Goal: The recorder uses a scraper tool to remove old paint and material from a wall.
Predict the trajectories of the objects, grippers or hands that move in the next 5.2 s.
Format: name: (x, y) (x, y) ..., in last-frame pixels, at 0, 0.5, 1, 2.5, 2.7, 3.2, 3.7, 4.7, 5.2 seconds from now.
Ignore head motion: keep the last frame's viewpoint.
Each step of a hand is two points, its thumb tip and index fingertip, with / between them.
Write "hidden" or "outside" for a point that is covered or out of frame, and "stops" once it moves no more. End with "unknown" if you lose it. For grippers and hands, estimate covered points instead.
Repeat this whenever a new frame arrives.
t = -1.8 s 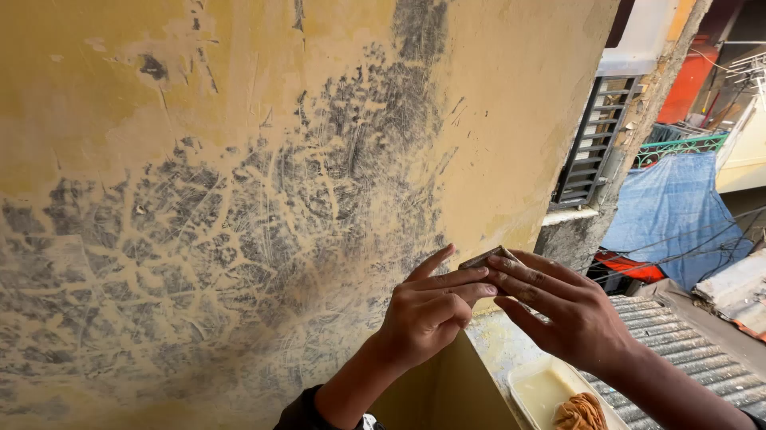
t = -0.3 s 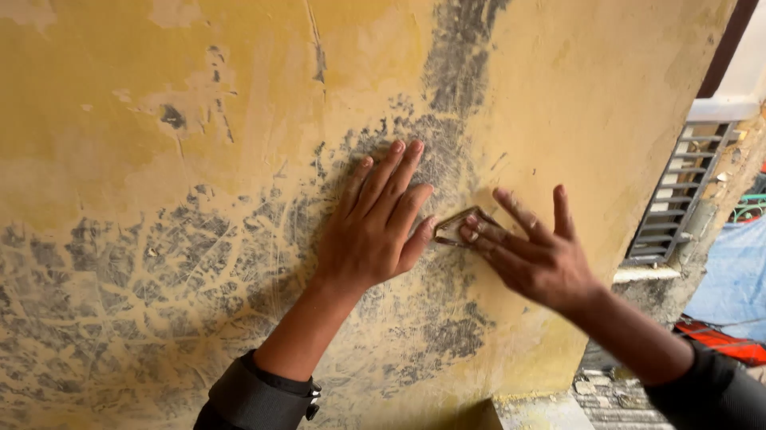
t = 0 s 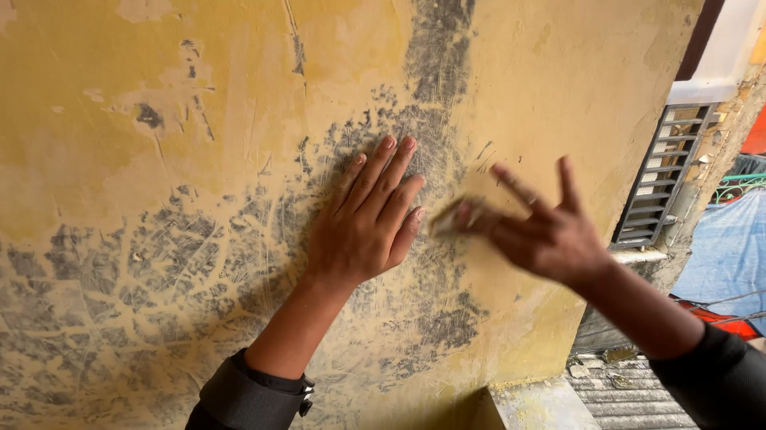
folded piece of sandpaper: (452, 219) (453, 239) (463, 233) (491, 206) (463, 252) (459, 259) (464, 254) (465, 230) (475, 227)
left hand: (415, 207)/(416, 175) (427, 224)/(431, 187) (433, 231)/(432, 193) (451, 249)/(439, 201) (450, 253)/(443, 211) (448, 246)/(440, 208) (448, 242)/(442, 204) (448, 237)/(442, 200) (448, 235)/(440, 200)
right hand: (472, 215)/(460, 212) (475, 233)/(459, 233) (485, 238)/(471, 231) (509, 221)/(500, 208) (479, 252)/(458, 245) (475, 266)/(461, 258) (480, 272)/(464, 256) (487, 249)/(469, 239) (491, 248)/(477, 240)

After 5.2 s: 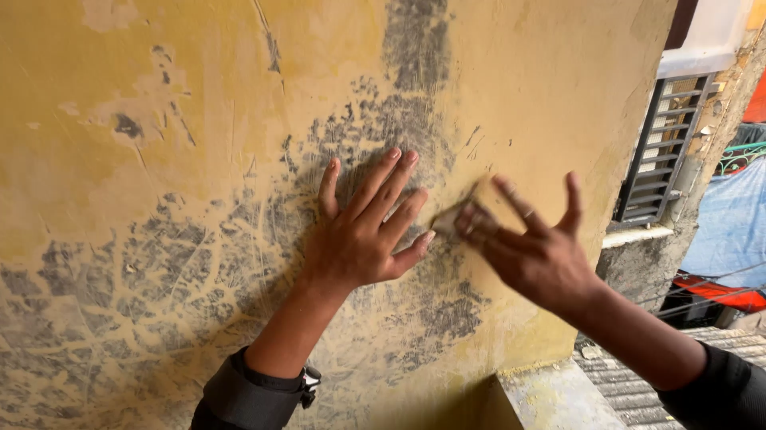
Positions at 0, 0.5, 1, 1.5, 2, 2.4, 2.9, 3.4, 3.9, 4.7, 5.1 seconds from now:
folded piece of sandpaper: (455, 219) (466, 193) (475, 188) (458, 232) (453, 272) (470, 225) (470, 245) (472, 260) (466, 261) (453, 256) (453, 250)
left hand: (427, 228)/(417, 195) (421, 225)/(410, 193) (424, 231)/(413, 197) (426, 232)/(412, 196) (422, 227)/(408, 191) (423, 228)/(408, 192) (420, 230)/(409, 196) (416, 215)/(401, 177) (417, 211)/(397, 173) (409, 208)/(387, 176) (414, 218)/(392, 186)
right hand: (472, 238)/(457, 231) (481, 218)/(474, 202) (492, 204)/(481, 185) (473, 231)/(457, 222) (470, 272)/(451, 266) (492, 236)/(472, 228) (493, 252)/(481, 240) (498, 258)/(476, 250) (489, 265)/(477, 259) (471, 266)/(465, 258) (459, 243)/(445, 238)

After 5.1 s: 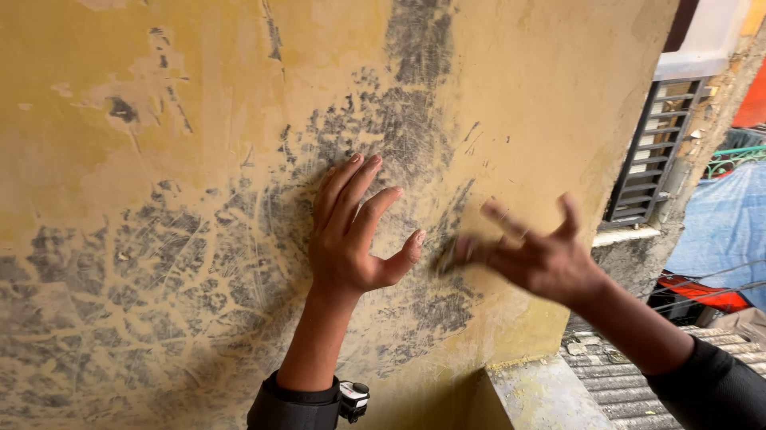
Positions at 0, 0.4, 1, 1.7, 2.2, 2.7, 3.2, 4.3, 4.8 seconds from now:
folded piece of sandpaper: (452, 256) (457, 217) (457, 237) (477, 174) (458, 177) (470, 192) (470, 268) (418, 270) (363, 330)
left hand: (417, 224)/(394, 190) (430, 231)/(413, 197) (432, 236)/(426, 198) (424, 232)/(419, 195) (417, 231)/(418, 187) (418, 232)/(416, 187) (422, 239)/(423, 195) (358, 294)/(368, 264) (335, 334)/(346, 333)
right hand: (458, 248)/(444, 243) (474, 224)/(464, 218) (467, 236)/(455, 228) (485, 190)/(475, 177) (481, 196)/(470, 180) (489, 199)/(477, 193) (490, 274)/(477, 272) (444, 267)/(416, 249) (394, 324)/(378, 319)

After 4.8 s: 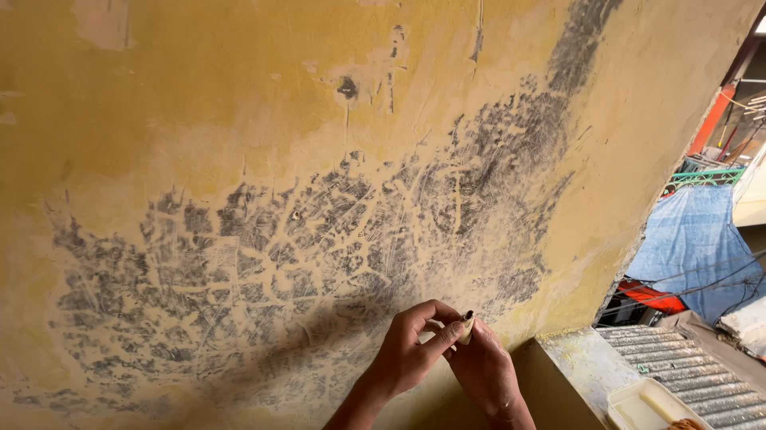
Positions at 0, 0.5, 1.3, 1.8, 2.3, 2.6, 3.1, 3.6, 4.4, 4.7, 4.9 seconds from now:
folded piece of sandpaper: (464, 327) (488, 312) (507, 241) (499, 228) (509, 245) (530, 215) (524, 235) (530, 224) (528, 227) (539, 190) (530, 202)
left hand: (463, 329)/(465, 329) (488, 338)/(485, 328) (507, 273)/(506, 257) (500, 295)/(509, 241) (521, 312)/(518, 251) (548, 295)/(543, 223) (544, 334)/(538, 243) (560, 313)/(542, 232) (557, 295)/(533, 232) (562, 262)/(549, 197) (541, 273)/(533, 210)
right hand: (479, 323)/(463, 319) (522, 294)/(537, 275) (505, 282)/(532, 267) (543, 268)/(572, 258) (533, 275)/(560, 263) (538, 278)/(567, 265) (539, 282)/(566, 268) (535, 284)/(568, 269) (533, 287)/(565, 271) stops

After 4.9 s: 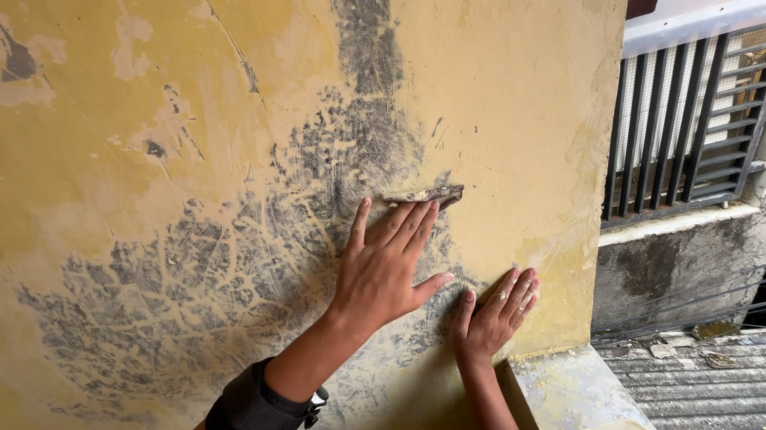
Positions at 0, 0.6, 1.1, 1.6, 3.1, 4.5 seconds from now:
folded piece of sandpaper: (425, 197) (409, 184) (368, 286) (368, 351) (413, 347) (557, 389)
left hand: (449, 279)/(429, 205) (446, 264)/(416, 194) (373, 308)/(374, 302) (364, 380)/(365, 373) (409, 373)/(405, 365) (530, 399)/(542, 391)
right hand: (472, 288)/(520, 270) (469, 289)/(515, 269) (470, 293)/(515, 273) (469, 292)/(520, 274) outside outside

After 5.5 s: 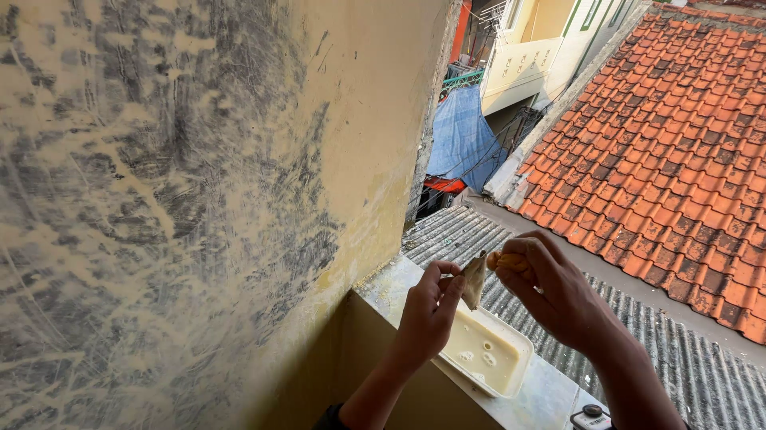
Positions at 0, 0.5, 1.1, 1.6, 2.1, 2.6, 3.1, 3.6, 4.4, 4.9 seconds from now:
folded piece of sandpaper: (474, 281) (456, 257) (461, 251) (434, 236) (434, 236) (439, 244) (440, 247) (441, 245) (436, 268) (430, 266)
orange cloth: (512, 264) (483, 271) (501, 245) (465, 264) (463, 263) (465, 270) (459, 276) (462, 264) (465, 291) (467, 293)
left hand: (460, 279)/(458, 278) (447, 270)/(449, 266) (450, 259)/(453, 255) (424, 251)/(427, 244) (423, 245)/(428, 239) (429, 253)/(433, 248) (429, 259)/(430, 253) (430, 259)/(441, 255) (419, 270)/(432, 271) (411, 268)/(423, 266)
right hand: (500, 274)/(503, 254) (472, 283)/(471, 251) (487, 264)/(494, 230) (452, 275)/(452, 256) (450, 277)/(449, 254) (452, 280)/(452, 262) (449, 286)/(447, 268) (452, 280)/(450, 248) (457, 297)/(461, 286) (457, 297)/(456, 286)

